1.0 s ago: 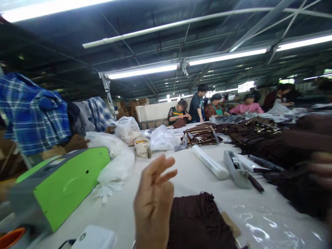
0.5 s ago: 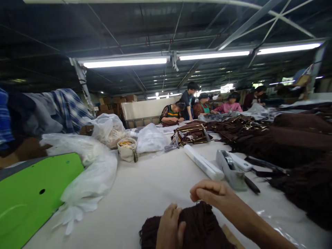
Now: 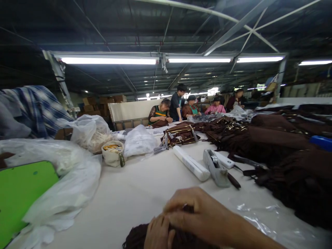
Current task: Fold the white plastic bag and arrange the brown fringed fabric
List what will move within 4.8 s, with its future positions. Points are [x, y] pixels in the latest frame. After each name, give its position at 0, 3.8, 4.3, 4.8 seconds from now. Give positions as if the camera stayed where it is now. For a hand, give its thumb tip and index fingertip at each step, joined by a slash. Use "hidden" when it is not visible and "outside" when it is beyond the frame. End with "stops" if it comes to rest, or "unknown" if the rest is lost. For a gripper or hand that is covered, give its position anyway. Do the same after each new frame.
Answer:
white printed plastic bags: [191, 163] hidden hidden [173, 190]

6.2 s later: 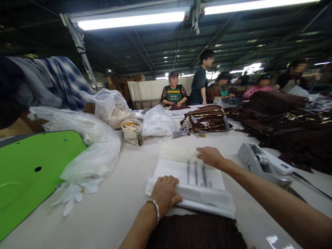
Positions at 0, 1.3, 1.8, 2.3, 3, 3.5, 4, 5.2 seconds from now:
white printed plastic bags: [190, 181] [189, 175] [194, 177] [195, 181] [197, 178] [188, 176] [193, 176] [188, 167]
left hand: [181, 199]/[179, 183] [176, 187]/[178, 182] [178, 190]/[173, 174] [181, 192]/[173, 175] [175, 179]/[170, 172] [170, 152]/[163, 149] [163, 156]/[162, 157] [168, 166]/[163, 157]
right hand: [200, 157]/[198, 157] [208, 210]/[196, 193] [223, 174]/[223, 176] [212, 176]/[215, 183] [217, 176]/[219, 182] [214, 178]/[215, 186] [213, 170]/[212, 172] [190, 215]/[180, 184]

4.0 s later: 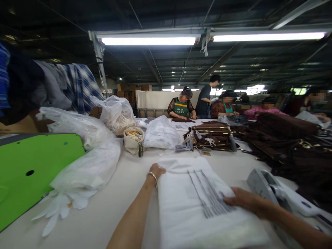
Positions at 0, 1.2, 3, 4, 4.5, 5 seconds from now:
white printed plastic bags: [196, 201] [192, 190] [184, 182] stops
left hand: [164, 172]/[163, 173] [168, 184]/[164, 173] unknown
right hand: [222, 198]/[220, 201] outside/[181, 211] unknown

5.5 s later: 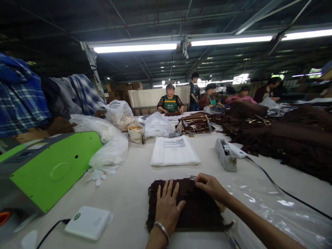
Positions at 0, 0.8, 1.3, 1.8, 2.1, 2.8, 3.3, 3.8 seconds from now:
brown fringed fabric piece: [185, 205] [181, 193] [179, 188] [181, 194] [185, 208] [182, 204] stops

